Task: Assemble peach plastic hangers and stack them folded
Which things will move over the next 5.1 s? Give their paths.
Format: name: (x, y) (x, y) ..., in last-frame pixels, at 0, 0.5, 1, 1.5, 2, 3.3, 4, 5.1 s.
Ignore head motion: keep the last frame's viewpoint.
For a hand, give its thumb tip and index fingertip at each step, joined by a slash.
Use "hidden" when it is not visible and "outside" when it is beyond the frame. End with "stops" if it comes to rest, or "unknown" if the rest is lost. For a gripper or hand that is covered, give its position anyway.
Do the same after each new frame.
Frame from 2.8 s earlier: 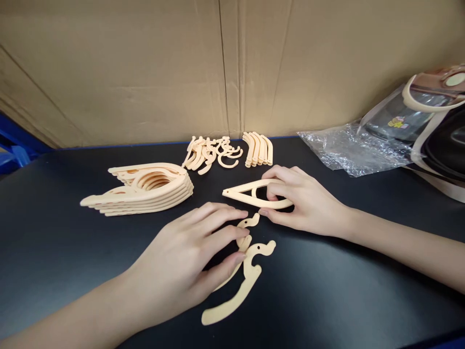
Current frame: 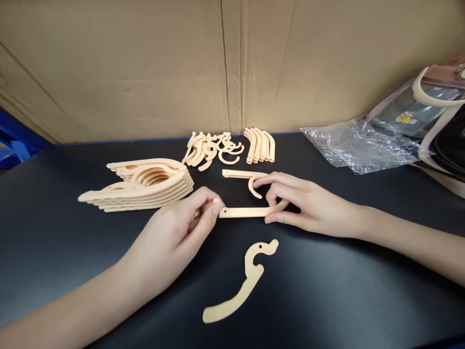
peach folding hanger body with hook: (257, 194) (257, 198) (259, 191) (257, 199) (257, 200) (256, 200) (257, 201) (256, 206)
peach notched hanger extension: (199, 215) (198, 224) (201, 206) (203, 218) (204, 226) (207, 228) (204, 231) (206, 237)
left hand: (220, 207)/(219, 213) (221, 210)/(197, 242) (214, 202)/(218, 199) (223, 210)/(200, 234) (235, 224)/(202, 234) (233, 232)/(206, 235) (229, 237)/(201, 238) (230, 239)/(203, 242)
right hand: (268, 222)/(279, 218) (267, 223)/(278, 218) (266, 218)/(278, 211) (266, 228)/(284, 218) (265, 229)/(280, 218) (265, 230)/(275, 219) (267, 231)/(278, 220) (268, 234)/(282, 224)

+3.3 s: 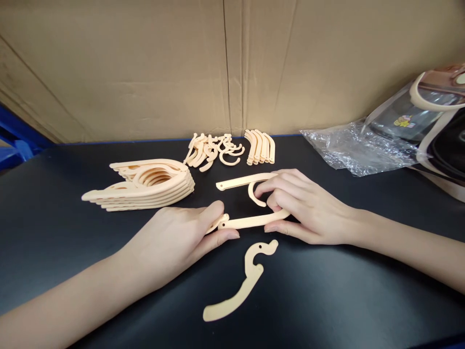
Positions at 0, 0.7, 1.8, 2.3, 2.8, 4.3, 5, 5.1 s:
peach folding hanger body with hook: (256, 201) (257, 202) (257, 206) (256, 206) (258, 211) (260, 223) (255, 219) (253, 218)
peach notched hanger extension: (208, 228) (205, 230) (206, 236) (208, 241) (209, 246) (244, 247) (244, 236) (243, 234)
left hand: (233, 231)/(207, 235) (230, 236)/(202, 237) (231, 239)/(204, 241) (232, 236)/(205, 245) (231, 240)/(213, 244) (249, 303)/(236, 287) (220, 264)/(254, 259) (218, 258)/(254, 250)
right hand: (265, 230)/(275, 219) (267, 231)/(277, 220) (268, 234)/(282, 224) (267, 234)/(278, 224) (267, 238)/(289, 223) (270, 241)/(259, 220) (270, 242)/(262, 224) (270, 242)/(267, 228)

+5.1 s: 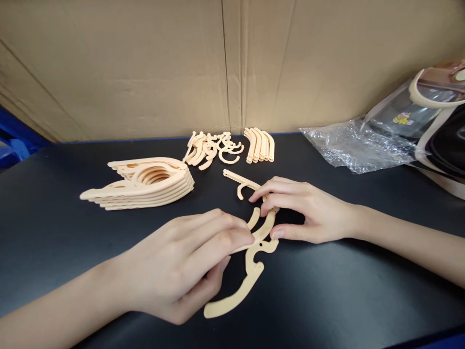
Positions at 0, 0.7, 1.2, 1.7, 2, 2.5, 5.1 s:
peach folding hanger body with hook: (253, 215) (249, 206) (244, 212) (234, 220) (230, 222) (225, 236) (215, 218)
peach notched hanger extension: (243, 232) (233, 219) (228, 212) (225, 206) (225, 205) (218, 209) (218, 203)
peach notched hanger extension: (248, 278) (248, 278) (248, 278) (248, 278) (248, 278) (248, 278) (276, 216)
left hand: (218, 256)/(254, 247) (216, 235)/(248, 232) (226, 223)/(235, 208) (221, 212)/(231, 202) (226, 219)/(238, 207) (216, 213)/(222, 218) (204, 318)/(218, 296)
right hand: (270, 239)/(267, 225) (268, 200)/(271, 203) (265, 208)/(261, 203) (271, 227)/(251, 220) (266, 228)/(242, 211) (270, 237)/(253, 228) (267, 201)/(262, 199)

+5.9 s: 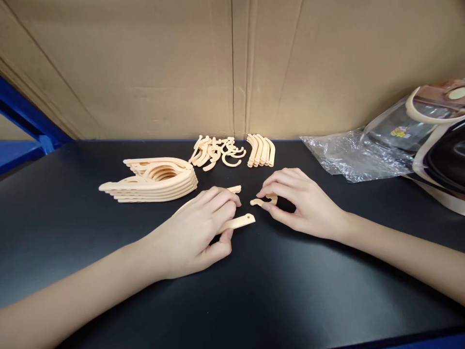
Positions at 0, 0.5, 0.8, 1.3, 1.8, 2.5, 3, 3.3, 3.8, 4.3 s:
peach notched hanger extension: (272, 200) (270, 200) (268, 210) (268, 210) (270, 209) (270, 211) (270, 218) (270, 221) hidden hidden
left hand: (229, 226)/(228, 235) (239, 233)/(230, 238) (236, 231)/(234, 239) (240, 227)/(235, 236) (240, 224)/(241, 229) (241, 225)/(239, 232) (242, 230)/(242, 235) (242, 232)/(245, 233) (241, 235)/(245, 236) (240, 237)/(247, 236)
right hand: (265, 204)/(261, 203) (263, 206)/(261, 209) (264, 215)/(264, 216) (260, 225)/(261, 217) (259, 221)/(265, 218) (258, 221)/(265, 220) (262, 225)/(272, 227) (263, 225)/(273, 228) (261, 229)/(272, 230) (260, 234)/(271, 226)

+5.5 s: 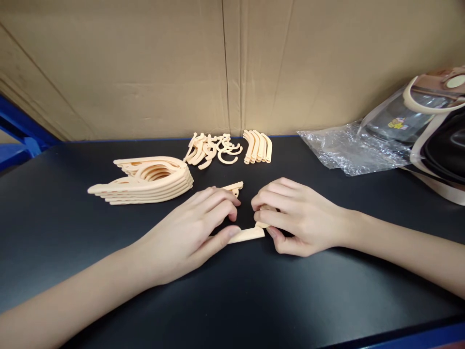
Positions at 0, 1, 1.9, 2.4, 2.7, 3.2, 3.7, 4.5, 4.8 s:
peach folding hanger body with hook: (221, 217) (230, 222) (230, 210) (235, 208) (239, 208) (241, 206) (243, 209) stops
peach notched hanger extension: (227, 197) (218, 190) (213, 187) (215, 193) (219, 197) (221, 195) (224, 197) (228, 198) (228, 199)
peach notched hanger extension: (264, 219) (258, 215) hidden hidden hidden (274, 204) (274, 202) (249, 203) (249, 202)
left hand: (236, 225)/(235, 228) (229, 210)/(226, 197) (218, 203)/(229, 188) (221, 203)/(224, 196) (214, 207)/(221, 213) (215, 209)/(230, 206) (217, 210)/(236, 205) (216, 215)/(243, 207) (218, 213)/(237, 203)
right hand: (267, 226)/(265, 228) (257, 254)/(255, 219) (266, 232)/(252, 232) (266, 220)/(255, 222) (268, 205)/(255, 207) (266, 198)/(261, 202) (267, 193)/(267, 200) (262, 208)/(259, 208) (261, 209)/(258, 208)

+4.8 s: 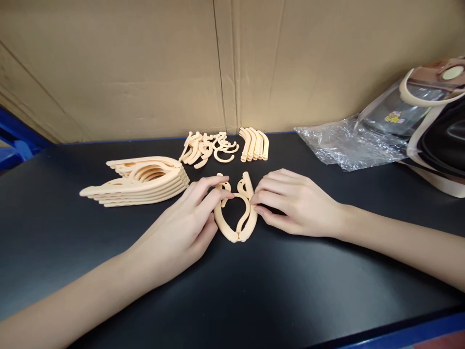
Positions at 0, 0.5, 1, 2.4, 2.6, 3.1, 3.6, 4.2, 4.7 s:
peach folding hanger body with hook: (236, 208) (243, 208) (241, 205) (242, 223) (243, 226) (242, 226) (235, 220) (145, 157) (134, 166)
peach notched hanger extension: (225, 199) (228, 201) (226, 200) (227, 232) (228, 234) (226, 232) (219, 228) (126, 164) (114, 169)
peach notched hanger extension: (246, 201) (254, 199) (249, 196) (238, 207) (240, 209) (240, 209) (233, 203) (143, 145) (132, 157)
left hand: (214, 213)/(234, 202) (229, 226)/(241, 203) (222, 220)/(238, 197) (245, 249)/(243, 204) (245, 252)/(243, 208) (241, 246)/(246, 210) (232, 242)/(238, 207) (142, 171)/(145, 140) (134, 180)/(132, 152)
right hand: (257, 208)/(255, 207) (257, 207)/(255, 205) (254, 202)/(253, 197) (255, 252)/(244, 209) (255, 254)/(245, 210) (253, 229)/(248, 210) (258, 200)/(257, 196) (257, 189)/(258, 193) (258, 195)/(258, 199)

